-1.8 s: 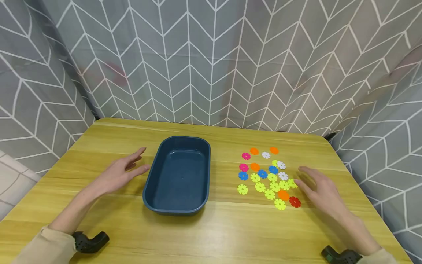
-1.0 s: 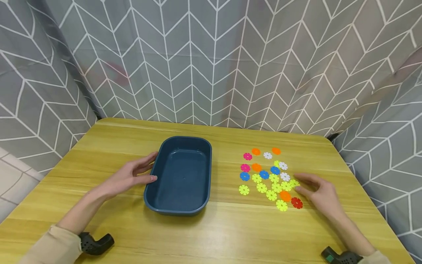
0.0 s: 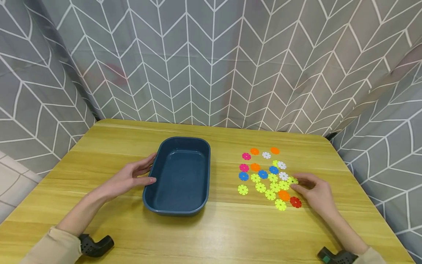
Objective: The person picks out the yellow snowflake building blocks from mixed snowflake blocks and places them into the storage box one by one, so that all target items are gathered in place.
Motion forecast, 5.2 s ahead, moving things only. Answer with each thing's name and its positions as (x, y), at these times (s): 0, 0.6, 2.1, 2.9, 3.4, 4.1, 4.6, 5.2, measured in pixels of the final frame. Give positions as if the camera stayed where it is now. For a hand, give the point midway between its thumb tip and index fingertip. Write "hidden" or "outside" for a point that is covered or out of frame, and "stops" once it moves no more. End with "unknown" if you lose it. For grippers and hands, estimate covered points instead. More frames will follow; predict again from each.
yellow snowflake block: (293, 181) (290, 177) (244, 168) (227, 163) (210, 159) (191, 155) (182, 150) (173, 148)
right hand: (292, 182) (293, 178) (245, 168) (227, 161) (210, 158) (190, 153) (181, 150) (173, 148)

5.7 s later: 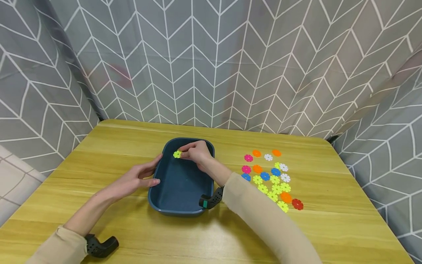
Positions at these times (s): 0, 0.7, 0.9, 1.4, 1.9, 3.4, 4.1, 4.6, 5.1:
right hand: (177, 153) (177, 158) (177, 158) (178, 158) (180, 158) (180, 150) (222, 155) (255, 157) (282, 157)

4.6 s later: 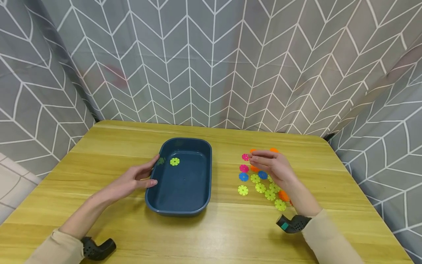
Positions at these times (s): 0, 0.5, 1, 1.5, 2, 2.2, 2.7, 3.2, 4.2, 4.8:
right hand: (252, 156) (279, 156) (287, 157) (289, 156) (293, 155) (290, 156) (284, 157) (280, 161) (274, 162) (275, 162)

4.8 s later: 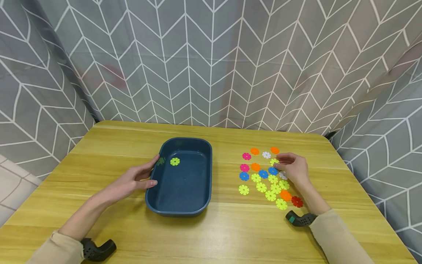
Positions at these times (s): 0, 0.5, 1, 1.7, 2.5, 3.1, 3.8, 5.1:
yellow snowflake block: (274, 162) (274, 162) (272, 162) (271, 160) (260, 159) (245, 162) (217, 162) (191, 159)
right hand: (276, 161) (276, 160) (275, 161) (273, 160) (263, 159) (247, 163) (219, 161) (191, 157)

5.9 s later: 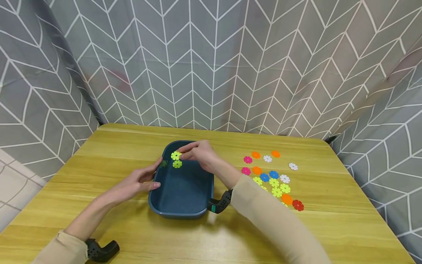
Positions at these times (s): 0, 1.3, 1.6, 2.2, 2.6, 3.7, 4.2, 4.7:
yellow snowflake block: (176, 155) (171, 163) (172, 167) (173, 172) stops
right hand: (176, 154) (171, 161) (172, 164) (172, 169) stops

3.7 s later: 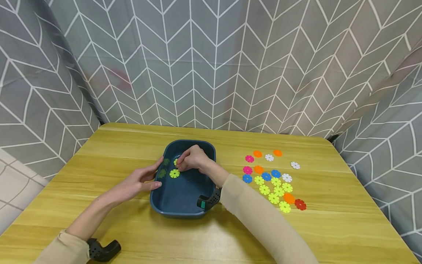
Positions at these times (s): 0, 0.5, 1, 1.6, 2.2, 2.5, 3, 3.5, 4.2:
right hand: (175, 168) (174, 169) (174, 170) (177, 161) (195, 161) (210, 163) (240, 163) (265, 168) (276, 176)

